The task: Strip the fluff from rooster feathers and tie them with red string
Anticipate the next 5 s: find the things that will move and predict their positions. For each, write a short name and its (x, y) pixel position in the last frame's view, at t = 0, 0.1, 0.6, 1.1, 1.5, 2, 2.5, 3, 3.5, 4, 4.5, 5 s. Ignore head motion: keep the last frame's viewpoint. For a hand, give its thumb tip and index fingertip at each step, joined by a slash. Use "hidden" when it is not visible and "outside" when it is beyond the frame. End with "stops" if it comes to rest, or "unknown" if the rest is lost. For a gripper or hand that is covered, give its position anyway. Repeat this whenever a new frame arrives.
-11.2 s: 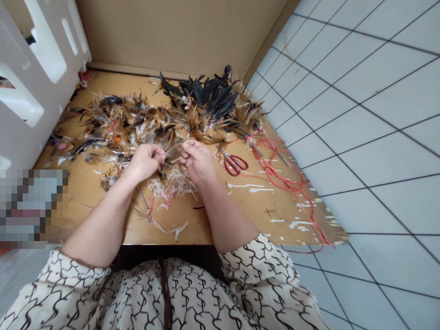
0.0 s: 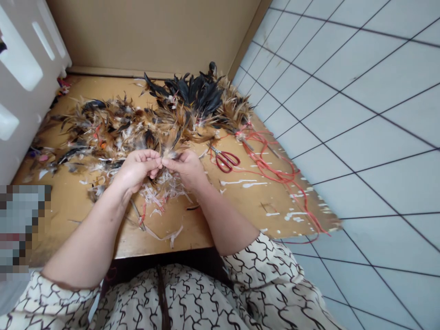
bunch of brown and black rooster feathers: (175, 141) (176, 141) (182, 149) (183, 151) (152, 127) (149, 123) (164, 134) (170, 137) (176, 139) (177, 139) (166, 133) (163, 130)
left hand: (170, 162)/(161, 163) (169, 164)/(162, 164) (172, 164)/(169, 163) (172, 164)/(165, 166) (152, 148)/(148, 148) (152, 147)/(149, 148) (162, 153)/(158, 155) (165, 156)/(160, 158) (166, 157)/(161, 159) (170, 157)/(162, 160) (159, 153)/(155, 158) (160, 152)/(155, 156)
right hand: (158, 159)/(166, 160) (160, 160)/(165, 159) (161, 157)/(167, 162) (162, 156)/(171, 164) (182, 139)/(188, 144) (171, 164)/(172, 167) (163, 154)/(173, 156) (165, 153)/(173, 156) (164, 153)/(172, 156) (160, 154)/(168, 157) (172, 143)/(179, 150) (162, 163)/(168, 168)

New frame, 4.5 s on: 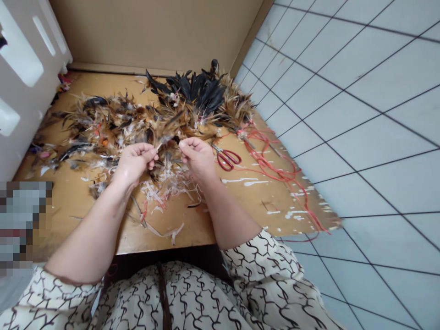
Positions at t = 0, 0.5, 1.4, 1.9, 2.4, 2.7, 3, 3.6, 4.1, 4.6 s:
bunch of brown and black rooster feathers: (168, 130) (165, 127) (164, 127) (170, 131) (176, 134) (179, 136) (178, 138) (177, 136) (180, 138) (186, 138)
left hand: (161, 151)/(157, 155) (162, 149)/(157, 153) (160, 150)/(158, 153) (161, 153)/(160, 155) (167, 154)/(161, 156) (168, 155)/(163, 156) (172, 157)/(165, 157) (173, 160)/(165, 160) (174, 162)/(167, 165) (180, 167)/(168, 168)
right hand: (174, 140)/(181, 148) (163, 161)/(169, 166) (170, 156)/(177, 162) (160, 153)/(174, 157) (162, 153)/(171, 157) (161, 152)/(172, 156) (161, 151)/(171, 156) (161, 155)/(174, 156) (163, 159)/(166, 156) (167, 151)/(173, 151)

